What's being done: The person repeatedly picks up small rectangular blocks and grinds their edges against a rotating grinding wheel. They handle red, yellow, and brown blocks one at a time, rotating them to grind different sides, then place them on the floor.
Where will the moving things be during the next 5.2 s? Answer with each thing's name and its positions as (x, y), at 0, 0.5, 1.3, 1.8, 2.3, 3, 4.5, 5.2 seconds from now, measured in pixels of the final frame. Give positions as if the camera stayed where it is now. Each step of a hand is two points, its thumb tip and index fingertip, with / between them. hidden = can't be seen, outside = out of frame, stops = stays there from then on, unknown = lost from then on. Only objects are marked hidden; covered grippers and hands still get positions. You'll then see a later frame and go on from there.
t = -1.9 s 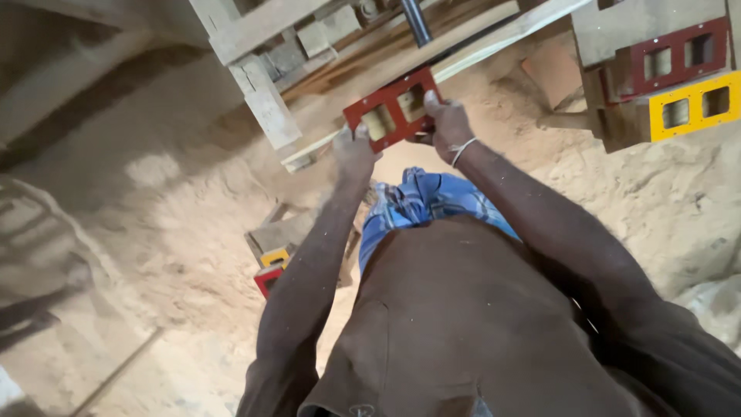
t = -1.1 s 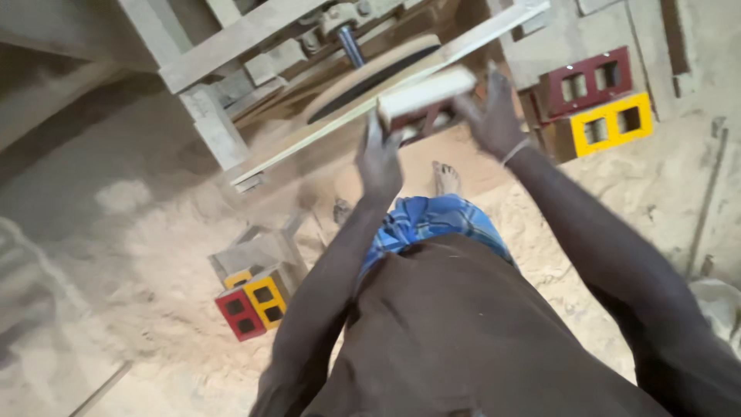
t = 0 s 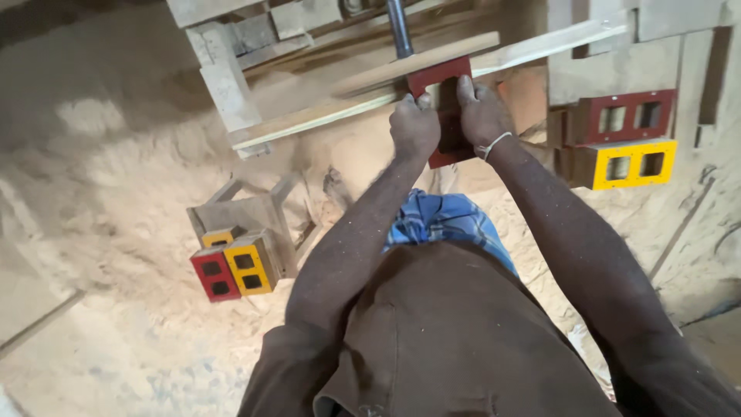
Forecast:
maroon-faced wooden block with two holes: (446, 111) (435, 135) (452, 107) (485, 101) (458, 107) (541, 57) (466, 149) (493, 210)
left hand: (424, 95)/(422, 102) (397, 148)/(367, 128) (419, 120)/(413, 124) (448, 120)/(437, 104) (418, 131)/(400, 111) (494, 93)/(490, 89) (425, 166)/(426, 143) (460, 217)/(463, 172)
right hand: (462, 74)/(455, 94) (465, 133)/(469, 110) (501, 94)/(482, 101) (549, 87)/(512, 85) (497, 105)/(492, 103) (593, 49)/(586, 68) (504, 169)/(519, 132) (507, 237)/(544, 200)

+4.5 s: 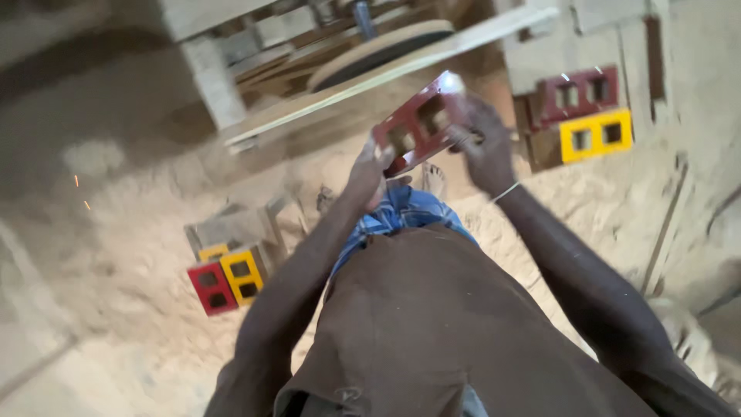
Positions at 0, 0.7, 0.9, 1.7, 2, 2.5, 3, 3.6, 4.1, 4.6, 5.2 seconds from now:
maroon-faced wooden block with two holes: (419, 123) (458, 166) (430, 153) (389, 95) (405, 101) (582, 111) (594, 103) (610, 92) stops
yellow-faced wooden block with two holes: (243, 277) (243, 277) (243, 277) (243, 277) (243, 277) (243, 277) (232, 295) (254, 265) (406, 121) (389, 125) (427, 109)
left hand: (388, 150)/(386, 131) (425, 186)/(419, 142) (413, 171)/(404, 140) (377, 80)/(374, 90) (394, 105)/(392, 104) (320, 268)/(304, 260) (273, 286)/(252, 286) (284, 263)/(271, 260) (380, 124)/(378, 119) (367, 118)/(362, 121) (413, 104)/(411, 101)
right hand: (454, 130)/(461, 96) (468, 190)/(493, 150) (444, 158)/(437, 134) (404, 67)/(407, 89) (419, 86)/(416, 96) (590, 117)/(594, 123) (527, 128)/(532, 125) (379, 232)/(376, 212) (419, 97)/(410, 99) (400, 100)/(401, 109) (437, 92)/(431, 90)

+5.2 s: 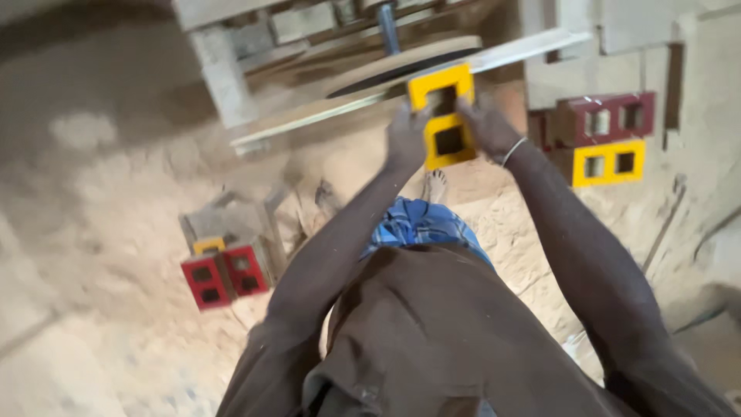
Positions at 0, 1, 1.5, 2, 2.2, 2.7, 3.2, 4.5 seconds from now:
yellow-faced wooden block with two holes: (445, 116) (420, 94) (457, 107) (385, 123) (394, 120) (446, 101) (416, 131) (462, 103)
left hand: (430, 105)/(428, 100) (383, 107)/(382, 106) (410, 120)/(399, 88) (373, 115)/(378, 112) (375, 107)/(376, 102) (427, 87)/(424, 95) (379, 146)/(347, 125) (420, 129)/(404, 99)
right hand: (456, 99)/(451, 93) (459, 86)/(447, 91) (479, 107)/(519, 75) (407, 104)/(406, 117) (412, 99)/(415, 112) (463, 77)/(466, 94) (452, 130)/(454, 112) (512, 92)/(486, 100)

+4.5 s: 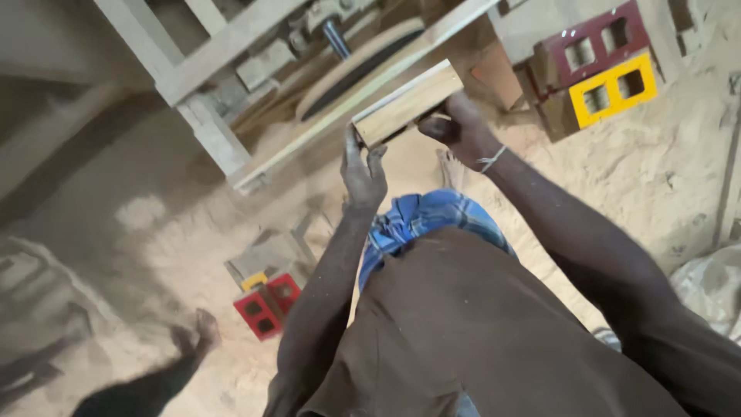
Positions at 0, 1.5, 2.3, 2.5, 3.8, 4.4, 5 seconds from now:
yellow-faced wooden block with two holes: (408, 104) (344, 136) (367, 104) (432, 122) hidden (584, 83) (584, 83)
red-faced wooden block with two holes: (258, 315) (258, 315) (258, 315) (258, 315) (242, 325) (338, 186) (340, 114)
left hand: (376, 143)/(351, 120) (328, 146)/(332, 141) (360, 118)/(358, 115) (412, 147)/(386, 118) (276, 307)/(231, 327) (336, 188)/(315, 171) (320, 102)/(321, 105)
right hand: (446, 81)/(426, 96) (369, 101)/(371, 119) (403, 75)/(399, 81) (472, 114)/(476, 101) (438, 213)/(434, 195) (345, 181)/(336, 172) (337, 82)/(339, 95)

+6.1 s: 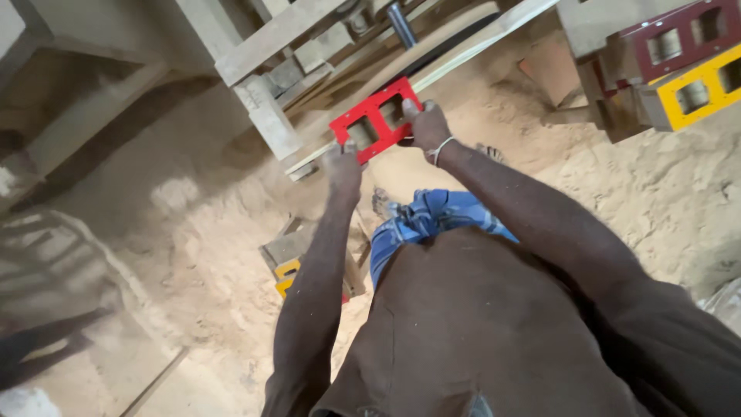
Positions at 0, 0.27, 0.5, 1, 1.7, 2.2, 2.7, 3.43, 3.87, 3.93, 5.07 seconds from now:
red-faced wooden block with two holes: (377, 120) (419, 100) (469, 78) (424, 149) (418, 123) (407, 136) (376, 122) (443, 79) (411, 102) (402, 96) hidden
left hand: (351, 141)/(353, 139) (390, 122)/(392, 124) (433, 97)/(426, 97) (398, 144)/(363, 136) (398, 113)/(395, 122) (386, 150)/(380, 130) (349, 141)/(344, 137) (419, 101)/(413, 102) (380, 134)/(368, 123) (371, 133)/(369, 128) (351, 258)/(341, 262)
right hand: (410, 98)/(410, 108) (451, 81)/(449, 90) (498, 55)/(493, 67) (438, 135)/(437, 121) (428, 102)/(435, 95) (420, 145)/(426, 97) (407, 106)/(398, 114) (484, 62)/(466, 71) (443, 99)/(444, 91) (435, 94)/(437, 92) (547, 112)/(561, 100)

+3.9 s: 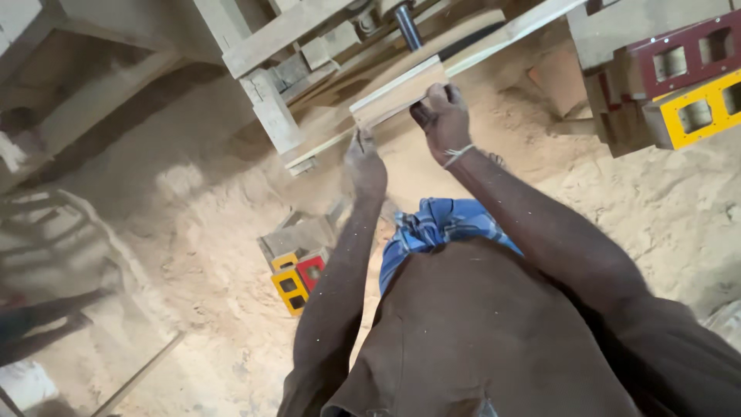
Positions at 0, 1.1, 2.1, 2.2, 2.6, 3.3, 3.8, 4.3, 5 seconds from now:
red-faced wooden block with two holes: (399, 93) hidden outside stops
red-faced wooden block with two holes: (311, 272) (311, 272) (243, 226) (226, 194) (375, 17) (285, 48) outside outside outside
left hand: (368, 132)/(366, 125) (352, 256)/(342, 260) (406, 170)/(409, 163) (395, 148)/(363, 143) (384, 75)/(390, 77) (406, 65)/(410, 70) (373, 90)/(355, 77) (372, 76)/(373, 80) (409, 80)/(386, 52)
right hand: (435, 90)/(437, 86) (556, 105)/(570, 91) (441, 140)/(441, 129) (429, 114)/(419, 104) (410, 39)/(416, 55) (432, 30)/(428, 45) (434, 39)/(441, 21) (435, 25)/(422, 38) (465, 60)/outside

